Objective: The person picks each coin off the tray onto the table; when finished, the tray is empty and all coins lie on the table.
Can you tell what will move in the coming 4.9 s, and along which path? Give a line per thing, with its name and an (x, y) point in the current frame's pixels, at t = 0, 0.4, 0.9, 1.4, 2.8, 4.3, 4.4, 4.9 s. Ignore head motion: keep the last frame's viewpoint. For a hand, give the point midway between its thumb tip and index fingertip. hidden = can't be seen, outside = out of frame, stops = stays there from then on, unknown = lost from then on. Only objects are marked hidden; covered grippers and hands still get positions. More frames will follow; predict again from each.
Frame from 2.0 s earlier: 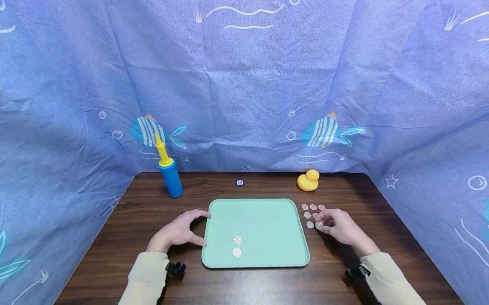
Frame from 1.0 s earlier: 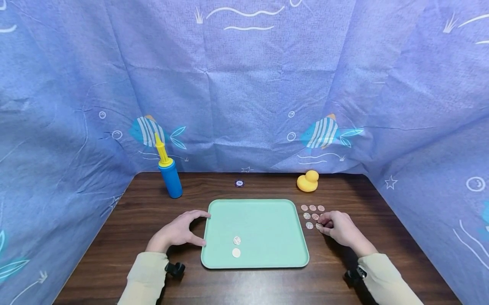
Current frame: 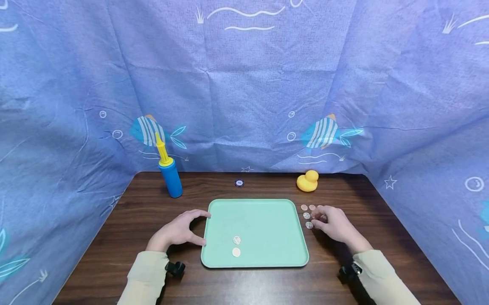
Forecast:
silver coin: (237, 240) (237, 240) (237, 240) (237, 241) (237, 242) (259, 232) (265, 229) (298, 221)
right hand: (313, 222) (281, 227) (251, 239) (236, 243) (238, 244) (258, 234) (266, 232) (298, 223)

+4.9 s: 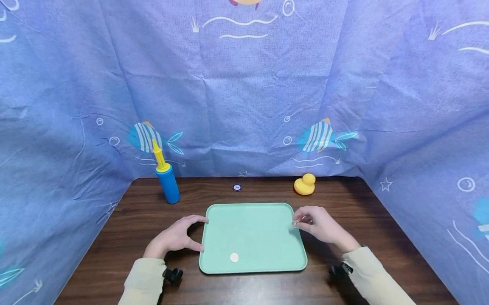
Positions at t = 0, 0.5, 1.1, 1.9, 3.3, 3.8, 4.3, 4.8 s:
silver coin: (295, 224) (312, 227) (325, 231) stops
right hand: (295, 226) (314, 228) (326, 232) (327, 231) (257, 242) (236, 256) (229, 259) (229, 258)

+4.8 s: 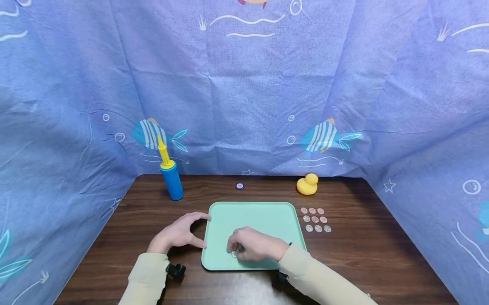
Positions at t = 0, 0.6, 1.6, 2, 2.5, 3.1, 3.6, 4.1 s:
silver coin: (235, 254) (235, 253) (236, 252) (241, 247) (268, 229) (305, 227) (312, 236) (312, 238)
right hand: (232, 255) (234, 256) (234, 255) (240, 249) (268, 232) (305, 228) (314, 236) (314, 239)

